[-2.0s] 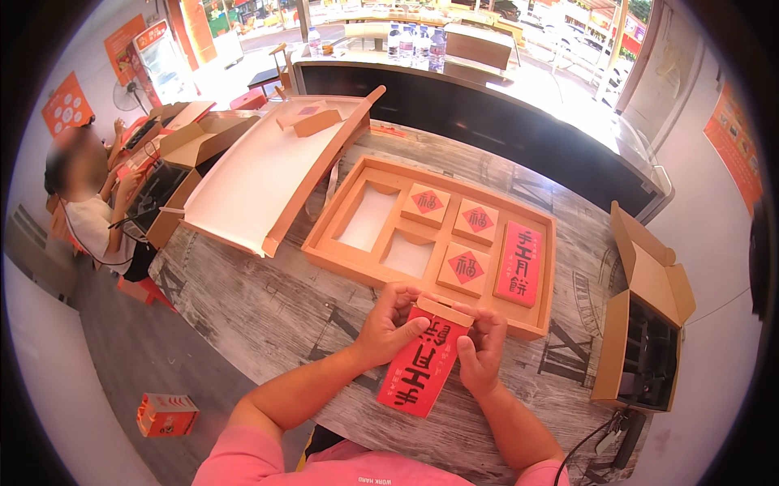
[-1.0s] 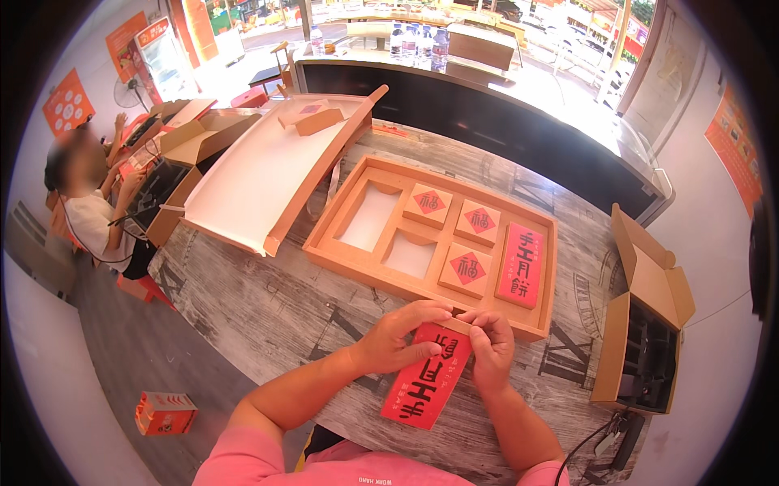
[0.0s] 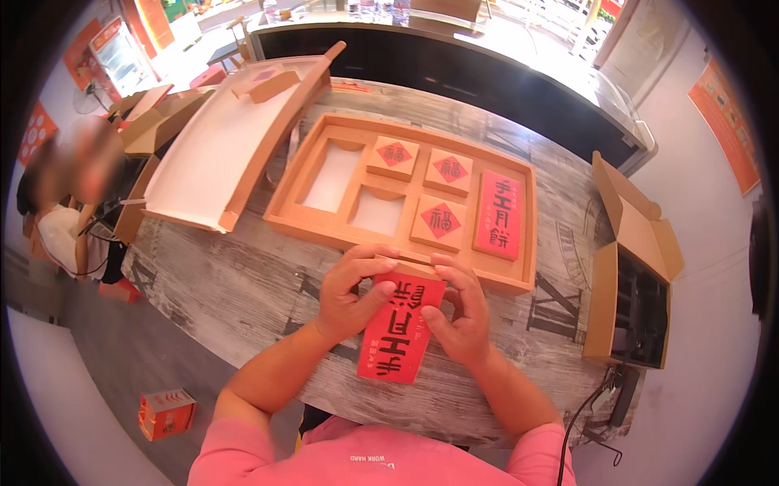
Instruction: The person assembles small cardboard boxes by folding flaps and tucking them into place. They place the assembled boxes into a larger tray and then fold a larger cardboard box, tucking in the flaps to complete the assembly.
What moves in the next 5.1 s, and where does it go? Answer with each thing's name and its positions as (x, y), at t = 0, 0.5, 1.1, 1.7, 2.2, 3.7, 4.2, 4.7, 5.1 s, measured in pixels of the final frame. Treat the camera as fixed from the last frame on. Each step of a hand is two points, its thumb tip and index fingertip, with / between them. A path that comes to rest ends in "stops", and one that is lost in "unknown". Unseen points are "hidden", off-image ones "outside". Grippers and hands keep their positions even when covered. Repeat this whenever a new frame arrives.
long cardboard box with red label: (400, 326) (414, 329) (412, 338) (449, 291) (446, 242) (369, 195) (336, 169) (340, 159) (342, 161)
left hand: (395, 287)/(393, 265) (404, 297)/(403, 273) (412, 309)/(416, 274) (419, 363)/(428, 282) (373, 279)/(362, 235) (362, 252)/(341, 193) (332, 191)/(316, 161) (336, 192)/(323, 157) (343, 201)/(327, 159)
right hand: (425, 306)/(439, 268) (433, 302)/(445, 270) (446, 294)/(443, 279) (492, 262)/(499, 255) (491, 271)/(502, 256) (413, 307)/(416, 267) (411, 305)/(413, 275) stops

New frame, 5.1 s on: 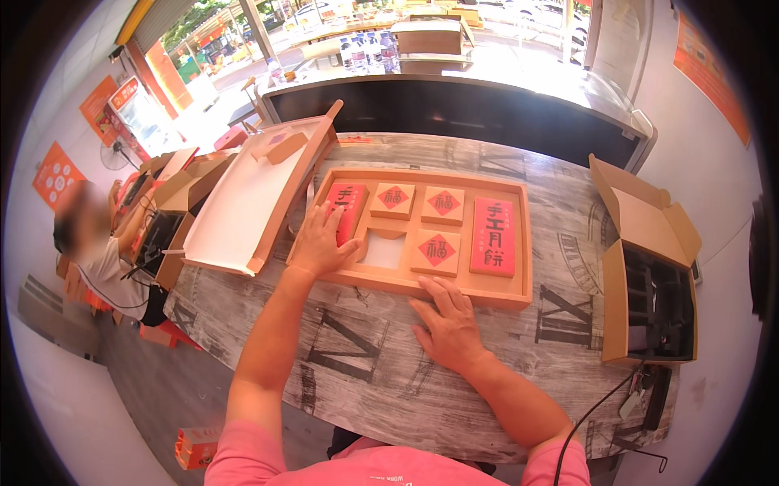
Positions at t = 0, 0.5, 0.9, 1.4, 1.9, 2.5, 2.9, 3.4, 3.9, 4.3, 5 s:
small square cardboard box with red diamond: (282, 146) (282, 146) (282, 146) (282, 146) (282, 146) (256, 146) (229, 103) (378, 252) (423, 307) (435, 298) (423, 312)
large cardboard lid with white inside: (253, 194) (253, 194) (249, 201) (246, 216) stops
left hand: (355, 245)/(337, 210) (316, 218)/(303, 186) (263, 251)/(260, 221) (249, 221)/(239, 191) (252, 165)/(248, 171) (235, 147)/(241, 151) (219, 119)/(227, 115) (309, 240)/(334, 219) (375, 281)/(399, 257) (394, 333)/(400, 261) (403, 294)/(400, 259)
right hand: (419, 329)/(415, 304) (421, 328)/(417, 304) (420, 328)/(416, 306) (421, 329)/(418, 307) (424, 332)/(419, 311) (423, 332)/(418, 312) (420, 330)/(416, 306) (443, 305)/(420, 286) (456, 306)/(414, 298) (439, 332)/(453, 271) (447, 315)/(456, 276)

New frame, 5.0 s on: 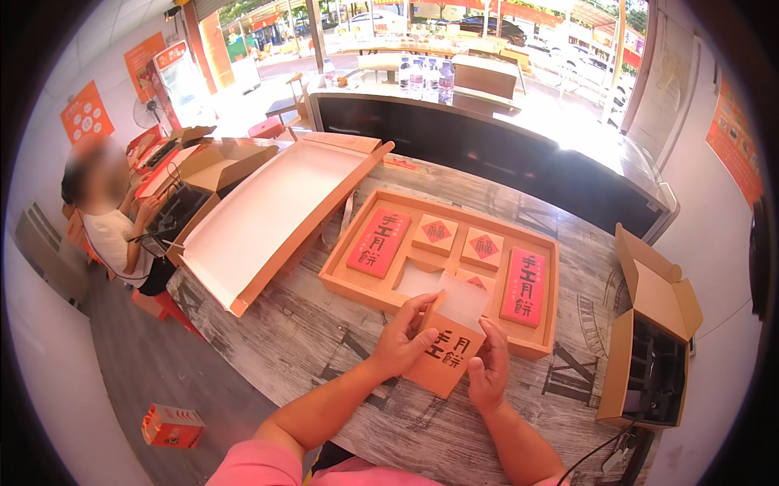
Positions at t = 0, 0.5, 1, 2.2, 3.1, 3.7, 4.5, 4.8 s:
small square cardboard box with red diamond: (446, 350) (441, 363) (438, 360) (434, 367) (433, 364) (453, 374) (458, 340) (461, 340)
left hand: (433, 330)/(437, 295) (435, 332)/(437, 325) (431, 325)/(435, 317) (439, 338)/(442, 319) (431, 326)/(438, 317) (437, 336)/(448, 322) (435, 353)/(443, 306) (432, 346)/(441, 309)
right hand: (473, 357)/(486, 322) (473, 356)/(476, 332) (461, 355)/(478, 334) (467, 352)/(471, 344) (449, 363)/(467, 344) (483, 348)/(477, 338) (492, 371)/(486, 317) (474, 372)/(490, 326)

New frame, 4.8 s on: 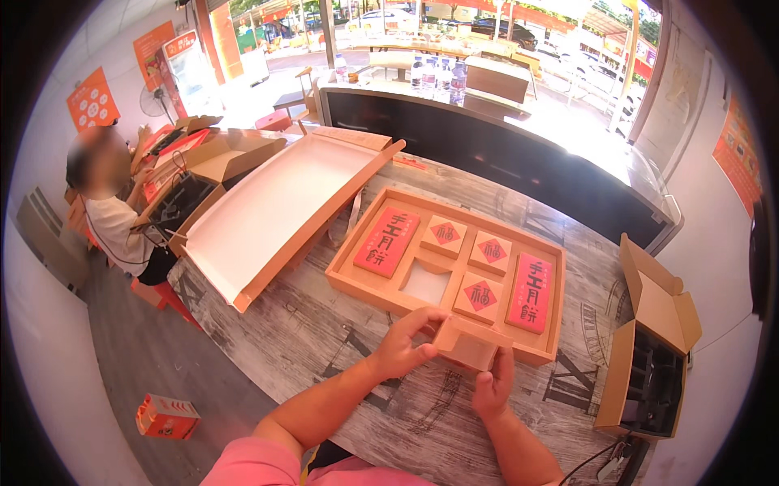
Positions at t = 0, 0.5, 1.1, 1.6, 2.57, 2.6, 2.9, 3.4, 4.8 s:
small square cardboard box with red diamond: (466, 344) (451, 360) (451, 355) (448, 356) (446, 360) (446, 360) (447, 364) (465, 358) (481, 322)
left hand: (439, 349)/(447, 312) (443, 340)/(448, 329) (438, 327)/(446, 315) (444, 336)/(444, 322) (443, 333)/(445, 325) (443, 333)/(445, 325) (443, 334)/(448, 330) (453, 370)/(455, 325) (446, 361)/(428, 289)
right hand: (478, 376)/(495, 331) (479, 360)/(477, 344) (474, 355)/(490, 342) (470, 357)/(477, 345) (464, 361)/(473, 350) (463, 361)/(473, 350) (466, 362)/(474, 350) (485, 352)/(482, 340) (447, 369)/(457, 354)

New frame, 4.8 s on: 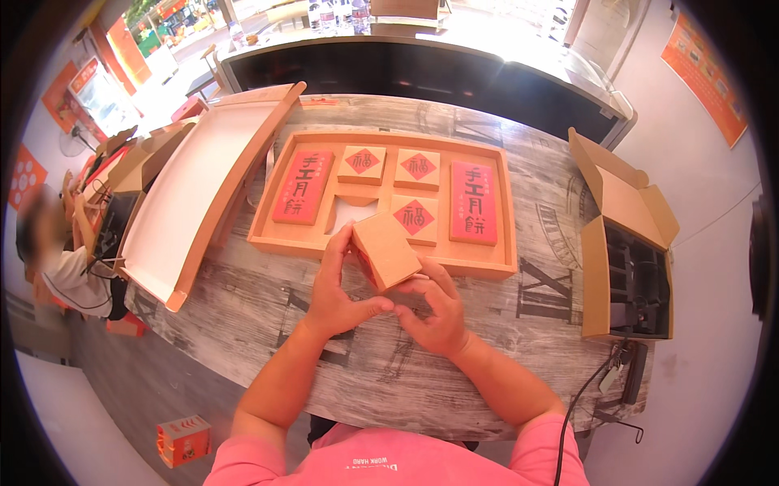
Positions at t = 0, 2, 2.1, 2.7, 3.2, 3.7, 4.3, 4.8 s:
small square cardboard box with red diamond: (385, 252) (352, 210) (353, 210) (352, 213) (334, 155) stops
cardboard tray with compartments: (385, 200) (385, 200) (385, 200) (385, 200) (389, 193) (403, 191) (368, 163) (367, 164)
left hand: (391, 299)/(350, 225) (338, 236)/(369, 183) (338, 237)/(371, 186) (340, 234)/(353, 210) (254, 240)/(264, 232) (298, 278)/(295, 261) (382, 253)/(373, 242) (304, 241)/(292, 233)

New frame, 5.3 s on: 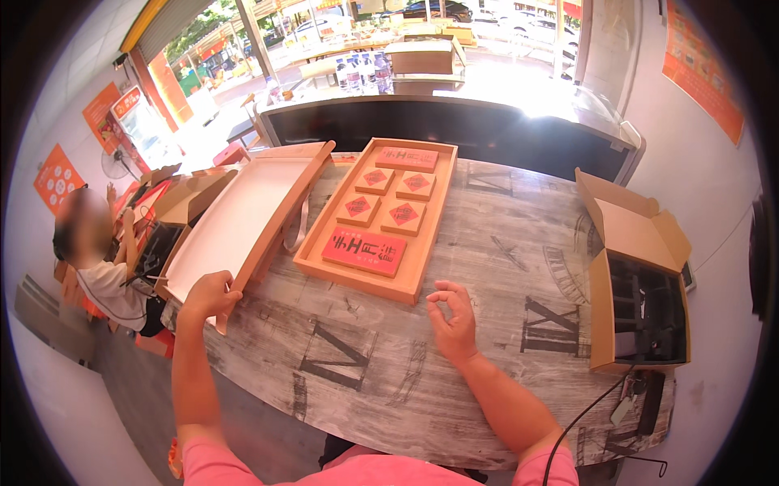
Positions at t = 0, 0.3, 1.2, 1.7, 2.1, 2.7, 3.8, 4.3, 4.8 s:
large cardboard lid with white inside: (243, 225) (256, 228) (373, 241) (377, 240) (383, 231) (381, 232) (390, 219) (393, 219) (406, 210)
left hand: (238, 293)/(229, 287) (272, 275)/(267, 276) (270, 314)/(273, 309) (288, 303)/(281, 273) (304, 300)/(302, 274) (297, 301)/(305, 280) (304, 280)/(317, 280) (317, 286)/(315, 284) (345, 280)/(352, 276)
right hand: (429, 305)/(431, 301) (428, 307)/(429, 300) (462, 287)/(459, 276) (450, 310)/(444, 297) (444, 306)/(435, 285) (438, 312)/(427, 298) (446, 292)/(455, 292) (468, 279)/(471, 268) (484, 272)/(509, 252)

